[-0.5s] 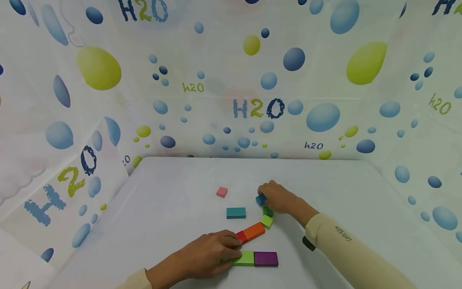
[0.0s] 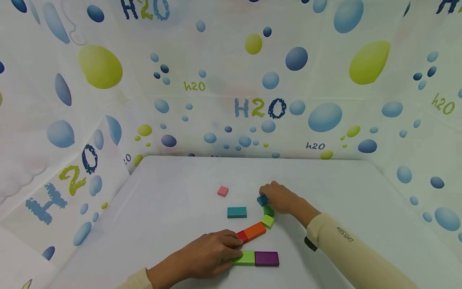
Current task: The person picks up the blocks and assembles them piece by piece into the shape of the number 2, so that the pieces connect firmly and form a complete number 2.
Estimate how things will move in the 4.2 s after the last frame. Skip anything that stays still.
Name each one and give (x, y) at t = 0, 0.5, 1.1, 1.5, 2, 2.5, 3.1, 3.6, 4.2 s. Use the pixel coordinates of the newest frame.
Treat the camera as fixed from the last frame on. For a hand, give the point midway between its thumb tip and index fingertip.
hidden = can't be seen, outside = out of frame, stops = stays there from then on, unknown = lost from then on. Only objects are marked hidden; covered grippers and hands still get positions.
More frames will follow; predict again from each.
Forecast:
teal rectangular block: (237, 212) (237, 212) (237, 212) (237, 212) (237, 212) (237, 211) (236, 210) (240, 201) (243, 195)
right hand: (258, 201) (260, 202) (258, 199) (249, 198) (236, 204) (236, 212) (236, 210) (240, 199) (243, 195)

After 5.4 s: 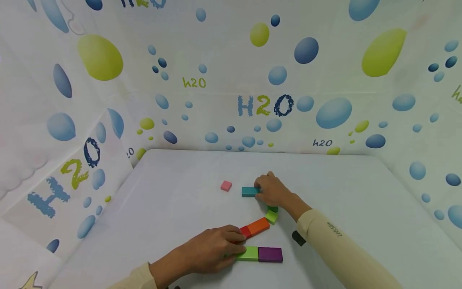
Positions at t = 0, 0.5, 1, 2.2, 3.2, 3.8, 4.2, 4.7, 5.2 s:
right hand: (250, 192) (251, 192) (252, 193) (253, 196) (261, 188) (260, 195) (258, 209) (257, 227) (263, 244)

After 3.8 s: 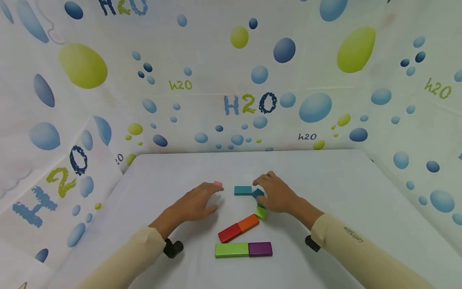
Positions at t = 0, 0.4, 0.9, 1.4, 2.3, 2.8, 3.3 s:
small pink square block: (217, 185) (217, 185) (218, 188) (218, 190) (224, 194) (229, 196) (230, 198)
left hand: (215, 199) (215, 189) (216, 190) (216, 191) (222, 194) (226, 196) (228, 199)
right hand: (249, 191) (247, 205) (247, 222) (253, 238) (256, 243) unknown

